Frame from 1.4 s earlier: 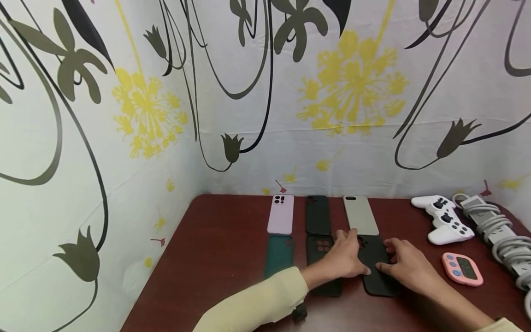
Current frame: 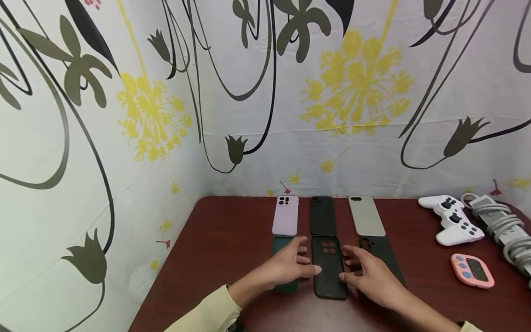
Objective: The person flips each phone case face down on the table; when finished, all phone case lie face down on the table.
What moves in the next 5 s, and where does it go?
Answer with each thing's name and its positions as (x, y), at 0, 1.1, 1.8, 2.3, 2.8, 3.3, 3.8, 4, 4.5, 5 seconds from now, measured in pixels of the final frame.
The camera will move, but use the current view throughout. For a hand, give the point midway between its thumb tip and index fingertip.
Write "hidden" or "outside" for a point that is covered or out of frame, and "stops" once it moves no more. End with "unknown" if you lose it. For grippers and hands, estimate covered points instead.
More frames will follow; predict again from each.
dark phone case with cartoon print: (329, 267) (334, 269) (348, 268) (350, 268) (346, 267) (336, 268) (330, 269) (329, 268) (329, 267) (330, 264)
left hand: (318, 252) (328, 257) (342, 258) (352, 257) (349, 258) (337, 253) (324, 254) (321, 254) stops
right hand: (345, 259) (349, 259) (365, 250) (366, 248) (361, 253) (349, 258) (345, 266) (345, 265) (347, 258) (345, 255)

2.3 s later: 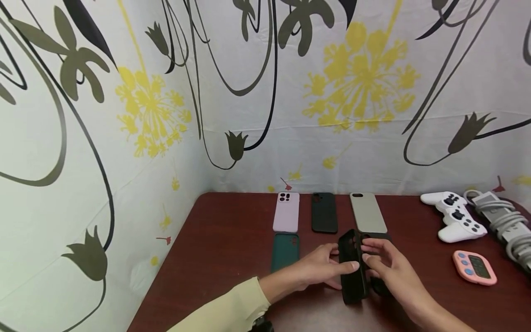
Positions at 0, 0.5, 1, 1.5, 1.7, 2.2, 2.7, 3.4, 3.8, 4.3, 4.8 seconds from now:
dark phone case with cartoon print: (352, 266) (347, 265) (337, 266) (331, 266) stops
left hand: (354, 254) (350, 255) (338, 251) (326, 252) (322, 251) (322, 251) (321, 250) (323, 251) (321, 251) (321, 250) (326, 250)
right hand: (368, 246) (363, 251) (351, 255) (347, 263) (347, 262) (348, 255) (347, 252) (347, 258) (346, 257) stops

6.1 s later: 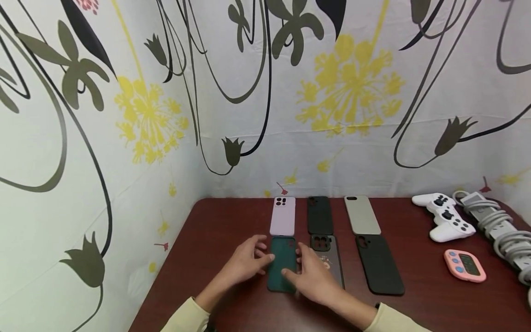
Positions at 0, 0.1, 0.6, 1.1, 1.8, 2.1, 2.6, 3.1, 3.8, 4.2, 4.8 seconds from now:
left hand: (276, 247) (277, 248) (281, 248) (284, 248) (294, 248) (296, 248) (292, 246) (282, 243) (270, 246) (269, 248) (271, 250)
right hand: (296, 255) (295, 256) (296, 253) (299, 250) (310, 245) (308, 244) (299, 246) (288, 250) (285, 257) (288, 258) (290, 264)

